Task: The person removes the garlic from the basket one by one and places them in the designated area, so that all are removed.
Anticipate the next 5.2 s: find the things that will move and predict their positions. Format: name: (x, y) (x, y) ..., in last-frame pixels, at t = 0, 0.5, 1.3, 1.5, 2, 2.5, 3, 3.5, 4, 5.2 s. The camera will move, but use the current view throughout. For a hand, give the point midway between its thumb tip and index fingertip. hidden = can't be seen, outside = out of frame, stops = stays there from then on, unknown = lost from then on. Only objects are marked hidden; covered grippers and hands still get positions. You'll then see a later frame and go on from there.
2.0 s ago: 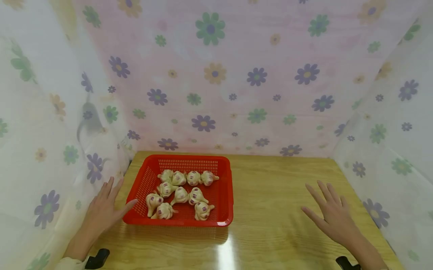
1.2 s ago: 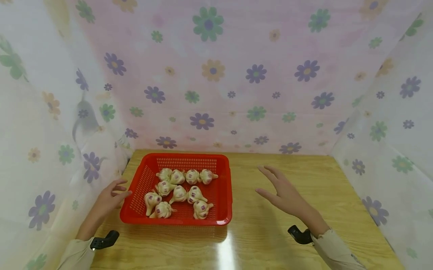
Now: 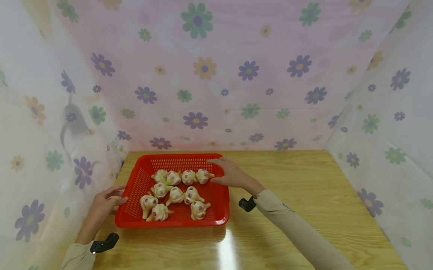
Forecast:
white garlic bulb: (203, 176) (203, 176) (199, 178) (200, 179) (198, 177) (206, 168) (218, 159) (232, 160) (236, 163) (238, 172)
right hand: (214, 171) (206, 174) (202, 179) (203, 180) (201, 178) (209, 166) (223, 156) (237, 155) (242, 158) (244, 168)

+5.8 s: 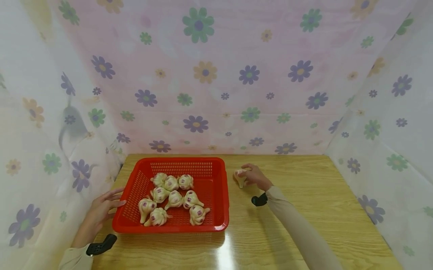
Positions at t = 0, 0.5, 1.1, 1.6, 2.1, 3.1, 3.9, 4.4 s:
white garlic bulb: (191, 199) (191, 199) (191, 199) (191, 199) (191, 199) (189, 201) (190, 199) (194, 190)
right hand: (246, 171) (250, 165) (241, 161) (222, 164) (205, 177) (189, 202) (191, 200) (196, 190)

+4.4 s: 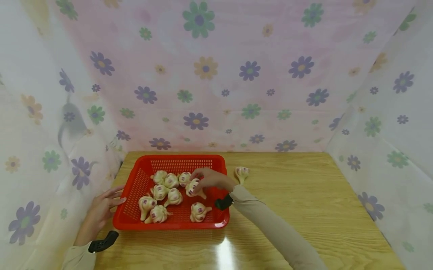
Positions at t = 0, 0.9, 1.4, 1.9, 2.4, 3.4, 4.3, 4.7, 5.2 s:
white garlic bulb: (195, 187) (212, 169) (225, 163) (237, 162) (250, 165) (262, 172) (260, 175) stops
right hand: (197, 188) (216, 168) (230, 162) (243, 161) (257, 161) (267, 167) (267, 170) (267, 169) (269, 167)

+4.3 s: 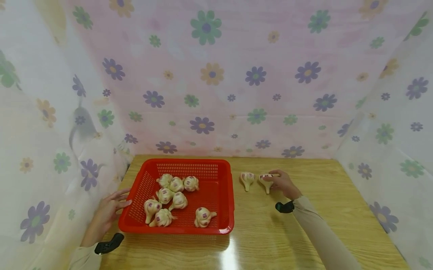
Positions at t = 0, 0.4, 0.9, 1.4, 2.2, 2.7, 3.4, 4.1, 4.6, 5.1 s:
right hand: (273, 175) (273, 175) (275, 172) (272, 167) (251, 163) (235, 166) (215, 187) (204, 209) (206, 218) (204, 215)

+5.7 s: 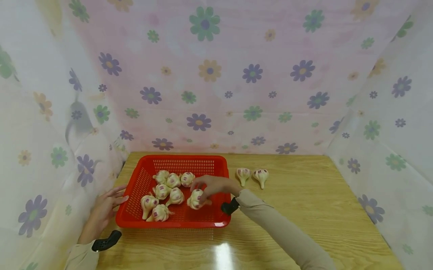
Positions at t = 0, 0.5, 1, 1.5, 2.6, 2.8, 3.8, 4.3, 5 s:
white garlic bulb: (196, 199) (204, 190) (214, 182) (225, 178) (254, 169) (258, 167) (273, 166) (278, 167) (280, 171)
right hand: (200, 199) (207, 189) (218, 180) (231, 176) (260, 166) (263, 165) (280, 162) (285, 162) (287, 166)

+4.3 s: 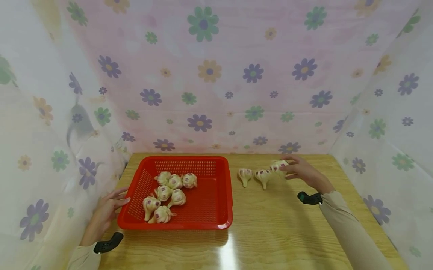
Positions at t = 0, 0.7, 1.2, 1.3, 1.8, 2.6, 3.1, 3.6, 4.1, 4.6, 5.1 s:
white garlic bulb: (279, 168) (282, 172) (281, 173) stops
right hand: (287, 163) (290, 167) (289, 170) (290, 171) (291, 174) (284, 164) (266, 162) (246, 162) (225, 169) (211, 176) (203, 182)

